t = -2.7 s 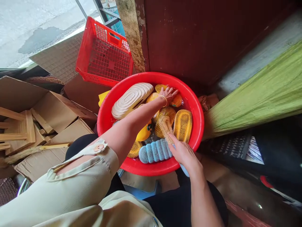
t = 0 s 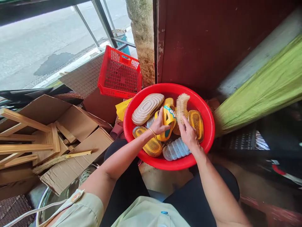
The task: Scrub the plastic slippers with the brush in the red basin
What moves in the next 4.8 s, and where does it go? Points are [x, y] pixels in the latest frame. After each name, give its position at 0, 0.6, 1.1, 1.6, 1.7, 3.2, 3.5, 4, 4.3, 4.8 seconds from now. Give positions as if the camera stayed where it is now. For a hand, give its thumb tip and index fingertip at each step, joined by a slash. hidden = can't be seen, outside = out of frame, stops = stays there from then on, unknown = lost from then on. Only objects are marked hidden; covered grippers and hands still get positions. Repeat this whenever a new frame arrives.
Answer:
scrub brush with light blue handle: [182, 115] [179, 122] [184, 120] [187, 122] [188, 122] [181, 132] [175, 125] [174, 137] [176, 139] [176, 141]
yellow slipper with teal insole: [167, 122] [167, 124] [171, 125] [171, 123] [168, 121] [170, 123] [170, 119] [169, 115] [172, 117] [170, 118]
left hand: [172, 127]/[165, 107] [166, 128]/[167, 111] [168, 129]/[171, 113] [171, 129]/[169, 114] [168, 126]/[166, 112] [171, 134]/[170, 122] [171, 128]/[170, 121] [164, 124]/[167, 111] [166, 125]/[171, 116] [171, 123]/[167, 119]
right hand: [180, 126]/[179, 117] [183, 131]/[180, 122] [186, 129]/[183, 120] [188, 129]/[186, 120] [189, 130]/[187, 120] [181, 140]/[177, 131] [181, 135]/[178, 125] [173, 139]/[169, 130] [173, 136]/[171, 130] [172, 139]/[169, 136]

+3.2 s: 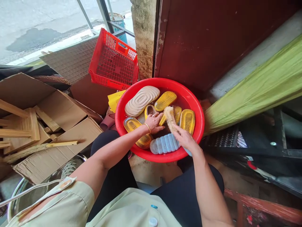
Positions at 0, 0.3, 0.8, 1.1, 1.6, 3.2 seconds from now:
scrub brush with light blue handle: [174, 127] [169, 120] [166, 131] [168, 133] [168, 135] [187, 129]
yellow slipper with teal insole: [164, 118] [165, 114] [164, 110] [167, 113] [165, 113] [149, 103]
left hand: [163, 128]/[164, 117] [164, 122]/[164, 116] [158, 118]/[162, 106] [160, 119]/[165, 111] [165, 118]/[161, 114] [143, 99]/[137, 94]
right hand: [173, 134]/[170, 126] [173, 130]/[171, 120] [165, 133]/[162, 124] [166, 130]/[164, 124] [165, 132]/[162, 130] [186, 131]/[185, 121]

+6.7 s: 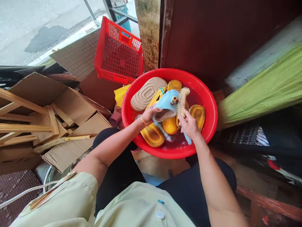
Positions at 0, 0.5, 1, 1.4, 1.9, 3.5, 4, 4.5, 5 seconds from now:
scrub brush with light blue handle: [183, 113] [183, 108] [180, 109] [171, 125] [174, 127] [170, 120] [175, 115] [187, 116] [187, 105]
light blue slipper with cartoon charm: [167, 105] [167, 105] [166, 109] [161, 99] hidden hidden [164, 106] [167, 105] [174, 95]
left hand: [162, 109]/[165, 105] [162, 102]/[169, 106] [161, 105]/[169, 110] [157, 97]/[160, 98] unknown
right hand: [181, 116]/[182, 108] [180, 117]/[181, 107] [179, 121]/[179, 111] [169, 130]/[169, 120] [171, 123]/[170, 116] [171, 125]/[170, 116] [174, 120]/[174, 112] [184, 122]/[186, 113] [183, 116]/[189, 104]

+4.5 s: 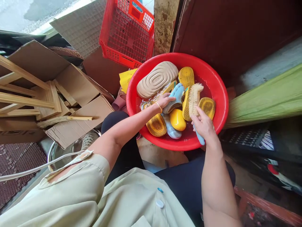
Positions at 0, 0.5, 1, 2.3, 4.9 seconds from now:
scrub brush with light blue handle: [195, 110] [197, 99] [210, 90] [206, 95] [178, 106]
light blue slipper with cartoon charm: [175, 97] [186, 86] [187, 73] [163, 90] [163, 90]
yellow clog with heel strap: [177, 119] [177, 119] [177, 119] [183, 120] [175, 86]
left hand: [175, 99]/[175, 96] [179, 99]/[178, 81] [177, 94]/[176, 63] [182, 125]/[182, 112] [171, 78]/[181, 92]
right hand: [191, 116]/[194, 108] [192, 109]/[199, 98] [190, 109]/[209, 95] [197, 114]/[208, 100] [177, 118]/[177, 107]

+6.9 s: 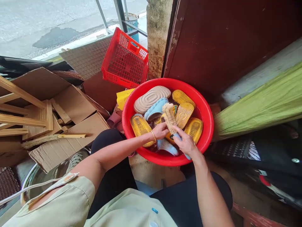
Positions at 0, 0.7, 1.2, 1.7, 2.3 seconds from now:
scrub brush with light blue handle: [173, 127] [177, 120] [182, 141] [181, 124] [183, 137]
yellow clog with heel strap: [166, 128] [168, 124] [164, 127] [167, 127] [164, 118]
left hand: [172, 133]/[174, 129] [175, 120]/[169, 125] [165, 134]/[164, 135] [166, 136]/[165, 136] [166, 127]/[164, 122]
right hand: [175, 138]/[171, 126] [178, 132]/[177, 121] [183, 148]/[178, 136] [180, 133]/[178, 123] [184, 142]/[182, 134]

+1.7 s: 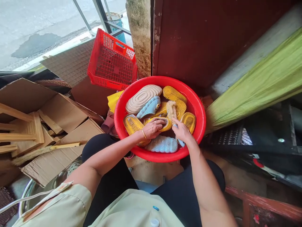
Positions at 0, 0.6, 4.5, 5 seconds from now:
scrub brush with light blue handle: [174, 120] [177, 132] hidden [163, 139]
yellow clog with heel strap: [161, 124] [157, 116] hidden hidden
yellow slipper with white rim: [188, 123] [188, 123] [158, 123] [159, 125]
left hand: [160, 133]/[160, 134] [160, 124]/[158, 119] [152, 129]/[152, 119] [155, 133]/[156, 125]
right hand: [173, 128]/[171, 119] [178, 137]/[176, 129] unknown

